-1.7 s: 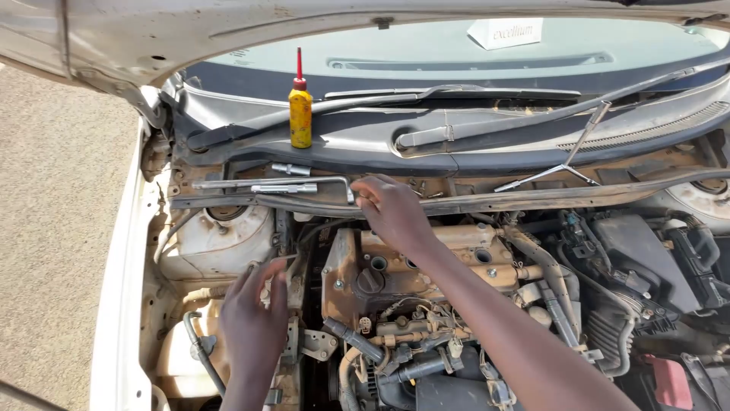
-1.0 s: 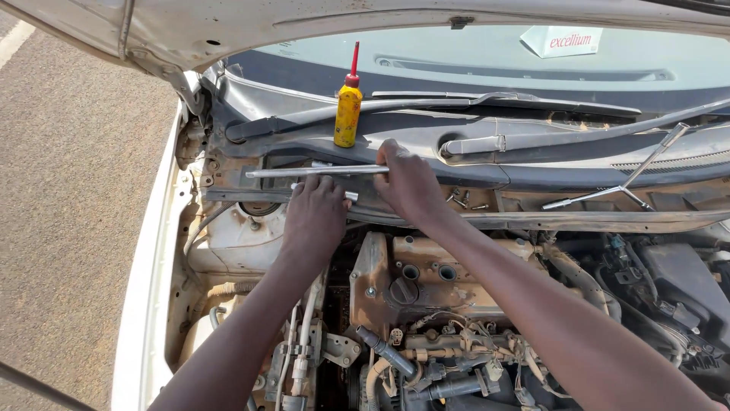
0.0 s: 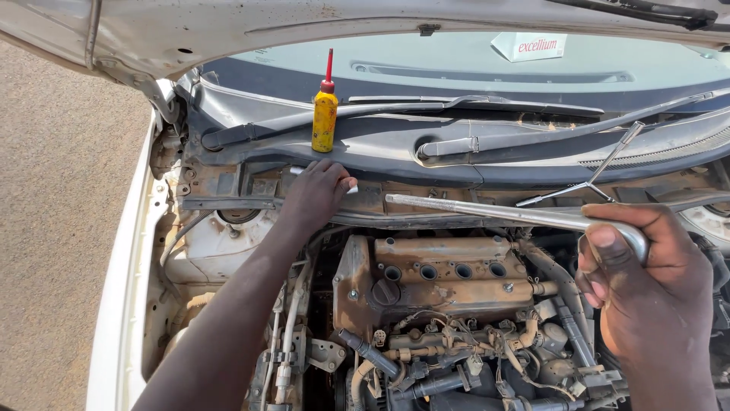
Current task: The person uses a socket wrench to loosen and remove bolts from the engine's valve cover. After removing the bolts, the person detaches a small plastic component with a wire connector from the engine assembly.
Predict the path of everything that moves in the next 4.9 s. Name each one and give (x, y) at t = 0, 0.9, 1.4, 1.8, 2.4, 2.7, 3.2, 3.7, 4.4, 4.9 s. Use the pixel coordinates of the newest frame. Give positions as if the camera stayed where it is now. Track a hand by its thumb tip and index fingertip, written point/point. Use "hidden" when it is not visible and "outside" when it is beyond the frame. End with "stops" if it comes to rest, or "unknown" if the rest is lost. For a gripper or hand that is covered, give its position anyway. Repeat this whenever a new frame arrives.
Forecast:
L-shaped steel wrench handle: (527, 215) (598, 273) (533, 277) (501, 256) (460, 245) (442, 256) (303, 348) (297, 371) (321, 300) (334, 262)
chrome socket extension bar: (331, 186) (331, 186) (331, 186) (331, 186) (331, 186) (331, 186) (352, 191) (405, 256) (388, 266) (395, 261)
chrome spark plug socket: (301, 170) (302, 172) (416, 279) (400, 254) hidden hidden hidden hidden hidden hidden
left hand: (354, 179)/(343, 185) (311, 168)/(302, 177) (422, 289)/(417, 257) (404, 258)/(401, 250) (386, 271)/(392, 259) (439, 306)/(432, 253) (320, 359)/(327, 358) (310, 383)/(311, 380) (334, 304)/(324, 298) (349, 260)/(346, 258)
right hand: (597, 227)/(591, 216) (685, 303)/(673, 274) (572, 292)/(562, 264) (523, 266)/(517, 250) (478, 245)/(479, 238) (452, 256)/(445, 249) (372, 203)/(372, 191) (412, 254)/(415, 246) (391, 267)/(407, 280) (398, 253)/(394, 243)

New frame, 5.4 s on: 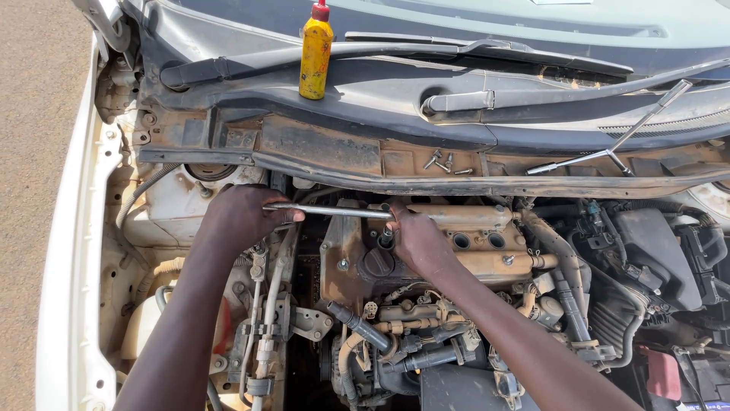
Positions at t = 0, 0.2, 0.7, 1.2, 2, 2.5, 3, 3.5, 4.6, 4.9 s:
L-shaped steel wrench handle: (308, 209) (315, 256) (329, 277) (442, 278) hidden hidden (257, 386) (417, 191) (423, 171) (405, 175)
left hand: (295, 212)/(284, 208) (317, 262)/(293, 281) (314, 288)/(302, 299) (449, 288)/(469, 283) unknown
right hand: (393, 227)/(391, 214) (403, 237)/(388, 210) (405, 240)/(384, 208) (412, 242)/(396, 216) (385, 237)/(391, 234) (388, 237)/(398, 231) (386, 235)/(378, 227) (486, 156)/(455, 135) (507, 124)/(465, 108) (389, 158)/(391, 165)

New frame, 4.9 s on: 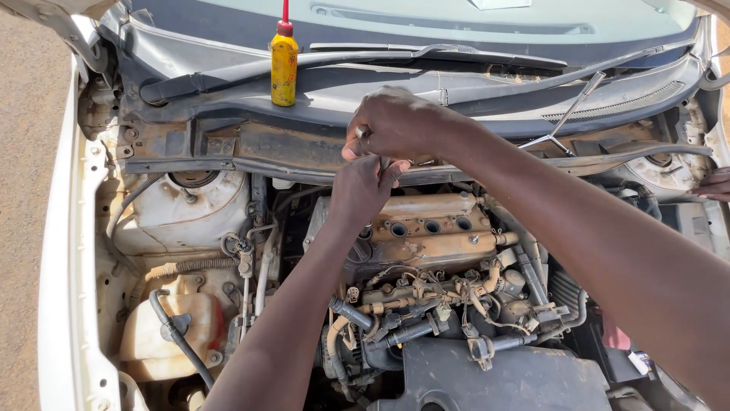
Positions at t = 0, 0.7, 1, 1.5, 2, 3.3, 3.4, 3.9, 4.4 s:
L-shaped steel wrench handle: (374, 166) (373, 154) (381, 157) (384, 158) (386, 161) (379, 165) (371, 173) (371, 164) (389, 156)
chrome socket extension bar: hidden (368, 224) (371, 219) (369, 223) (370, 222) (368, 227) (368, 229) (375, 221) (391, 219)
left hand: (398, 165)/(378, 182) (394, 162)/(392, 187) (388, 160)/(388, 183) (392, 165)/(391, 185) (399, 163)/(385, 187) (395, 168)/(399, 176) (385, 176)/(379, 184) (391, 168)/(370, 191) (394, 167)/(390, 151)
right hand: (358, 151)/(361, 158) (355, 137)/(347, 125) (405, 87)/(395, 89) (404, 79)/(381, 94) (412, 86)/(389, 92) unknown

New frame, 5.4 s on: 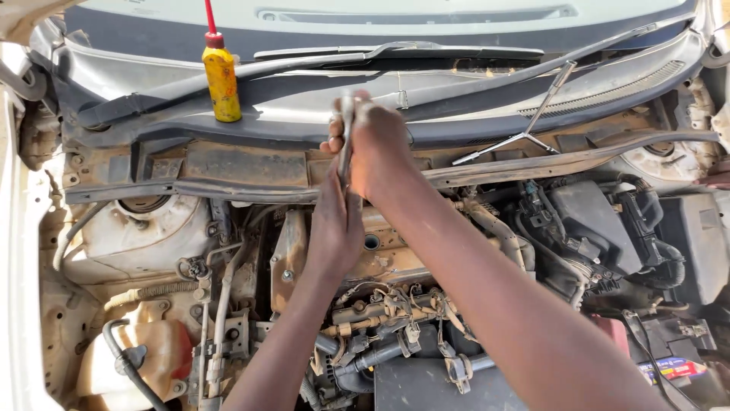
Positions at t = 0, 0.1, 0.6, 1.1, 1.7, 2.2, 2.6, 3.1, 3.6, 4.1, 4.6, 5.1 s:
L-shaped steel wrench handle: (343, 166) (329, 185) (302, 175) (319, 193) (320, 178) (320, 167) (324, 176) (314, 168) (319, 182) (318, 184) (324, 171) (384, 113)
left hand: (345, 184)/(343, 158) (340, 191)/(333, 167) (344, 181)/(337, 188) (332, 190)/(331, 185) (335, 166)/(329, 186) (324, 190)/(330, 185) (330, 174)/(334, 177) (329, 168)/(332, 178) (325, 195)/(322, 206) (320, 188)/(314, 187) (333, 175)/(333, 179) (395, 137)/(388, 133)
right hand: (360, 100)/(333, 112) (302, 115)/(293, 130) (255, 169)/(274, 165) (279, 156)/(281, 150) (287, 191)/(292, 180) (287, 164)/(301, 111) (311, 151)/(318, 140) (279, 167)/(274, 144) (285, 158)/(291, 146) (300, 166)/(302, 136) (335, 140)/(319, 162) (414, 46)/(384, 38)

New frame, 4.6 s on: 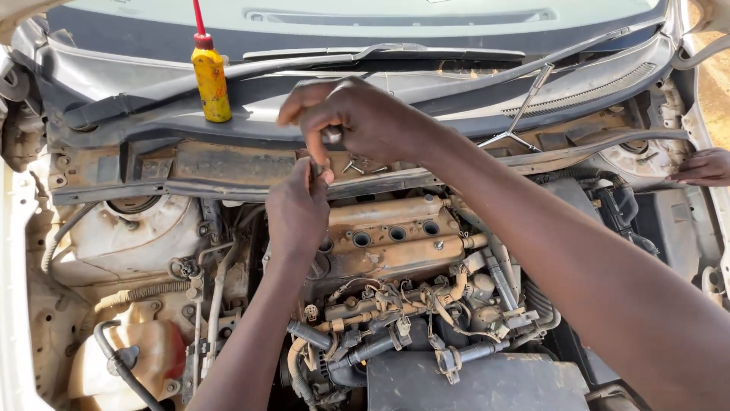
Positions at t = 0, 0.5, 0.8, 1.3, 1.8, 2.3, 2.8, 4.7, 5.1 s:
L-shaped steel wrench handle: (318, 169) (374, 114) (392, 131) (375, 165) (376, 189) (374, 155) (384, 177) (371, 167) (353, 189)
chrome socket extension bar: hidden hidden hidden hidden (362, 239) hidden hidden (354, 232) (342, 230)
left hand: (327, 173)/(326, 176) (386, 136)/(379, 133) (400, 150)/(393, 141) (380, 179)/(377, 178) (338, 132)/(388, 149) (374, 103)/(396, 136) (383, 180)/(391, 162) outside unknown
right hand: (328, 139)/(314, 160) (401, 55)/(373, 47) (420, 83)/(396, 76) (403, 142)/(371, 114) (377, 138)/(389, 161) (390, 131)/(405, 141) (386, 125)/(410, 129) (365, 111)/(346, 109) (317, 154)/(334, 140)

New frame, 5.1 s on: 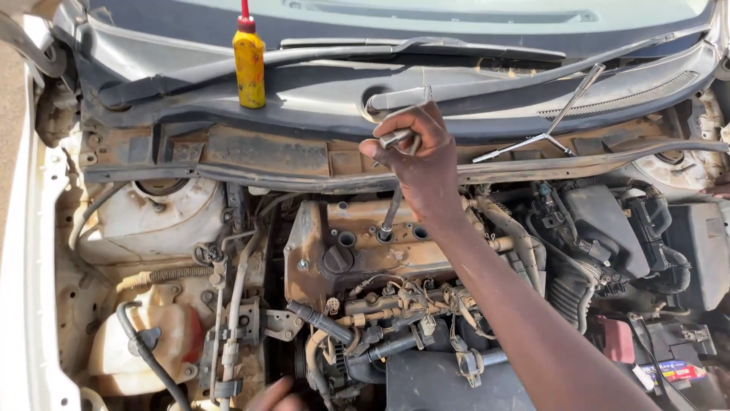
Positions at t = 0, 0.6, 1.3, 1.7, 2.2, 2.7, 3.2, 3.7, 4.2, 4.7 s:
L-shaped steel wrench handle: (399, 188) (429, 161) (413, 161) (417, 162) (419, 159) (401, 157) (428, 152) (424, 146) (433, 145) (422, 149)
right hand: (366, 151)/(383, 137) (405, 79)/(395, 115) (386, 83)/(380, 105) (457, 115)/(438, 111) (434, 131)/(418, 108) (411, 137)/(393, 102) (400, 88)/(388, 104) (413, 63)/(406, 69) (461, 57)/(432, 70) (408, 144)/(469, 87)

